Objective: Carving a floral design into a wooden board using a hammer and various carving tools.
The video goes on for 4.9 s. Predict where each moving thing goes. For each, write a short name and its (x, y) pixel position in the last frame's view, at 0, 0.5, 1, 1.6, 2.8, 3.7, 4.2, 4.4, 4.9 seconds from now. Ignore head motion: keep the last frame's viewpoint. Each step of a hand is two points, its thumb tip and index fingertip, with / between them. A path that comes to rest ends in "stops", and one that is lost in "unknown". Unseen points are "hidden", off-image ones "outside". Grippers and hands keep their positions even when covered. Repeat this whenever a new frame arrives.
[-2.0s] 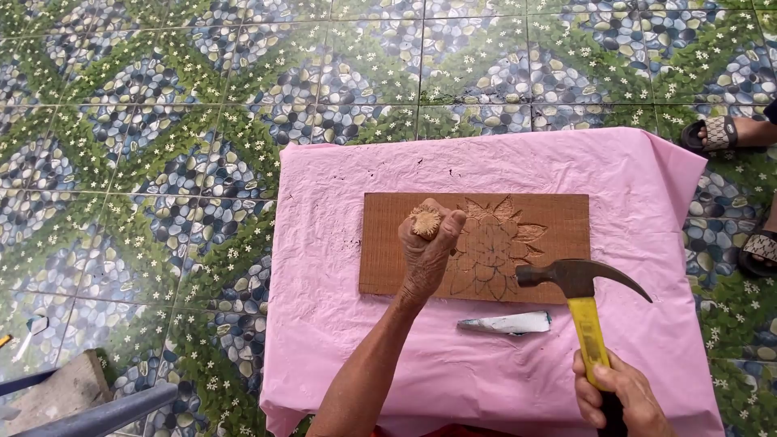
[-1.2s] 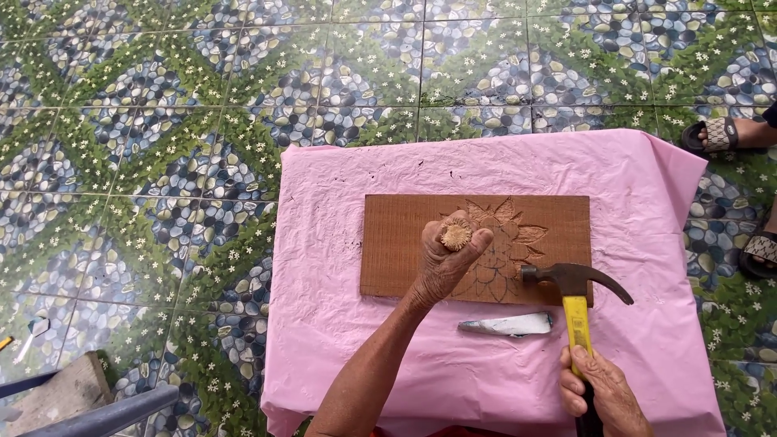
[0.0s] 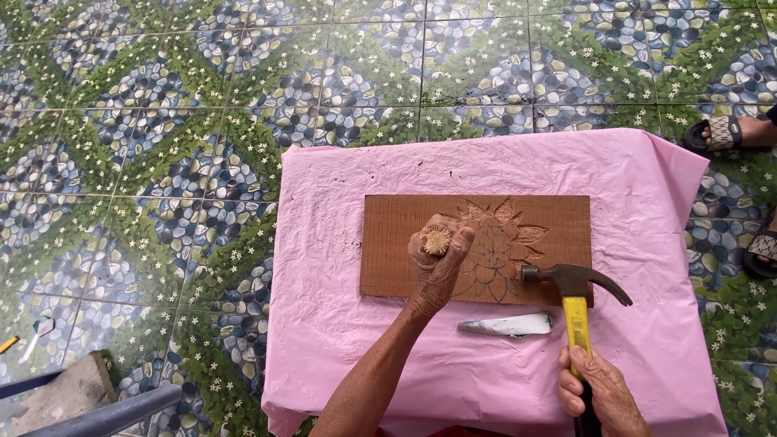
claw hammer with yellow and black handle: (577, 323) (577, 323) (575, 324) (576, 325) (575, 307) (621, 311) (591, 326) stops
wooden-handled carving chisel: (437, 240) (436, 245) (435, 246) (437, 253) (476, 254) (464, 242) (436, 233) (445, 233) (459, 240)
left hand: (467, 230)/(461, 238) (467, 232)/(460, 243) (465, 233)/(458, 242) (468, 241)/(461, 250) (511, 247)/(496, 249) (495, 228)/(485, 242) (473, 223)/(459, 239) (481, 225)/(466, 243) (494, 236)/(461, 257)
right hand: (573, 351)/(561, 363) (573, 351)/(562, 364) (573, 350)/(561, 363) (573, 351)/(561, 363) (584, 362)/(599, 338) (616, 367)/(605, 347) (599, 361)/(574, 368) (592, 354)/(571, 363) (584, 353)/(570, 364)

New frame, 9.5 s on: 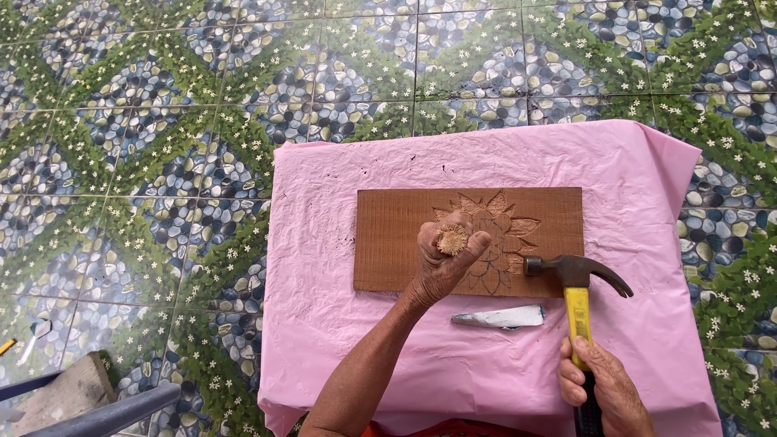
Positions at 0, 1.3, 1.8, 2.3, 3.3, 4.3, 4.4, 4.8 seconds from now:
claw hammer with yellow and black handle: (578, 314) (578, 315) (577, 314) (578, 315) (582, 312) (680, 365) (577, 339) (618, 317)
wooden-handled carving chisel: (452, 242) (444, 239) (445, 241) (448, 243) (462, 251) (498, 267) (488, 265) (408, 235)
left hand: (486, 233)/(455, 257) (479, 234)/(465, 242) (479, 235)/(466, 242) (484, 237)/(460, 255) (497, 251)/(472, 260) (522, 256)/(501, 264) (517, 258)/(501, 266) (430, 218)/(422, 235)
right hand: (576, 339)/(562, 352) (575, 339)/(562, 353) (575, 339)/(561, 352) (575, 340)/(561, 352) (575, 342)/(563, 351) (608, 381)/(641, 392) (584, 377)/(602, 347) (601, 368)/(590, 365)

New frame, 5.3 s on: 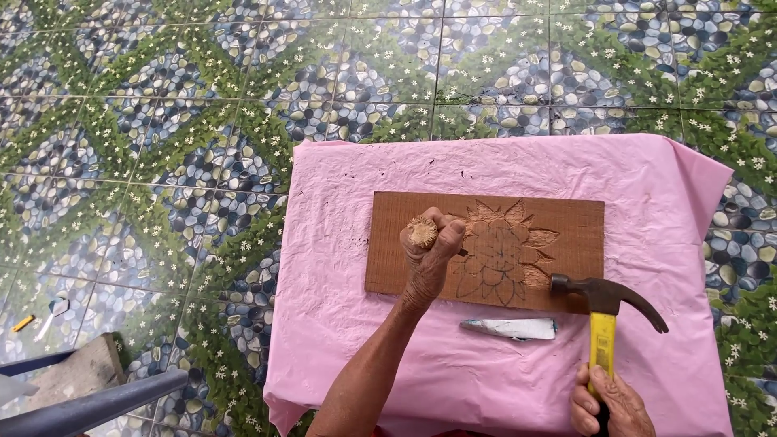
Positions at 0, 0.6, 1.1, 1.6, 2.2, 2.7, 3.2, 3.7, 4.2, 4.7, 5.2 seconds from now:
claw hammer with yellow and black handle: (602, 336) (599, 338) (598, 336) (599, 336) (624, 346) (645, 336) (608, 320) (626, 319) (621, 324) stops
wooden-handled carving chisel: (425, 234) (451, 238) (454, 239) (472, 248) (489, 258) (495, 257) (493, 260) (432, 240) (445, 243) (451, 245) (458, 251)
left hand: (461, 222)/(448, 240) (489, 232)/(471, 247) (491, 234)/(477, 247) (508, 245)/(477, 263) (517, 247)/(495, 263) (520, 252)/(504, 256) (524, 256)/(509, 262) (465, 226)/(457, 241) (480, 235)/(469, 248) (485, 237)/(472, 249) (492, 240)/(481, 251)
right hand: (596, 370)/(577, 374) (592, 370)/(577, 375) (591, 369)/(575, 375) (589, 370)/(574, 374) (610, 377)/(621, 352) (622, 368)/(623, 378) (624, 370)/(639, 338) (610, 363)/(604, 360) (606, 366)/(598, 367) stops

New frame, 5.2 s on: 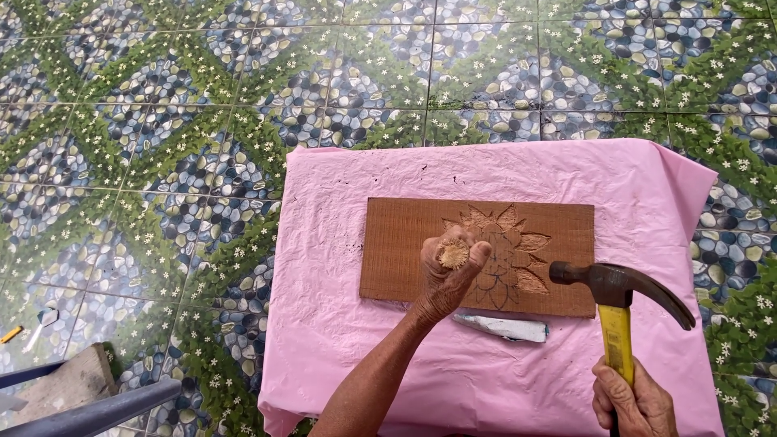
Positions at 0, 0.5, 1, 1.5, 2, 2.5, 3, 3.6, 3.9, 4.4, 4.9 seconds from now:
claw hammer with yellow and black handle: (616, 328) (569, 331) (570, 320) (629, 324) (617, 329) (596, 335) (565, 333) (652, 331) (643, 331) (628, 332) (628, 332)
wooden-handled carving chisel: (453, 255) (475, 265) (472, 267) (432, 243) (443, 250) (481, 263) (480, 264) (421, 245) (424, 247) (434, 250) (435, 252)
left hand: (485, 244)/(475, 254) (512, 257)/(495, 259) (505, 256)/(491, 264) (463, 227)/(459, 241) (474, 237)/(467, 248) (510, 252)/(495, 265) (506, 257)/(495, 258) (452, 230)/(446, 238) (456, 235)/(449, 243) (466, 239)/(459, 248) (468, 241)/(462, 250)
right hand: (603, 369)/(594, 371) (604, 379)/(632, 359) (601, 375)/(604, 333) (612, 366)/(606, 363) (607, 369)/(599, 369) (621, 374)/(621, 363) (618, 380)/(610, 346) (631, 367)/(624, 377) (621, 371)/(617, 375) (613, 372)/(606, 377) (613, 373)/(606, 377)

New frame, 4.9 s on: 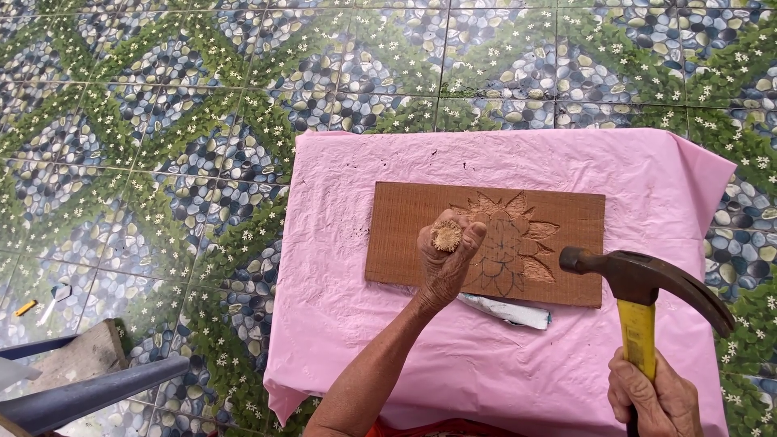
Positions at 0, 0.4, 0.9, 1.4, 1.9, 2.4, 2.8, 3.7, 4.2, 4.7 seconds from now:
claw hammer with yellow and black handle: (637, 323) (636, 321) (567, 310) (557, 328) (645, 324) (624, 323) (619, 323) (617, 354) (580, 353) (751, 389)
wooden-handled carving chisel: (446, 235) (476, 248) (468, 249) (472, 252) (443, 254) (449, 256) (451, 257) (476, 272) (475, 277) (489, 276)
left hand: (479, 226)/(473, 234) (507, 244)/(491, 251) (508, 253)/(497, 251) (504, 254)/(491, 252) (481, 249)/(461, 258) (487, 252)/(468, 261) (490, 253)/(471, 261) (503, 269)/(488, 267) (511, 268)/(490, 273) (516, 265)/(493, 271)
right hand: (620, 363)/(612, 367) (625, 357)/(618, 359) (598, 368)/(602, 330) (589, 375)/(587, 343) (627, 360)/(619, 360) (613, 359)/(609, 355) (613, 364)/(607, 361) (598, 386)/(611, 375) (587, 388)/(598, 373) (639, 383)/(683, 418)

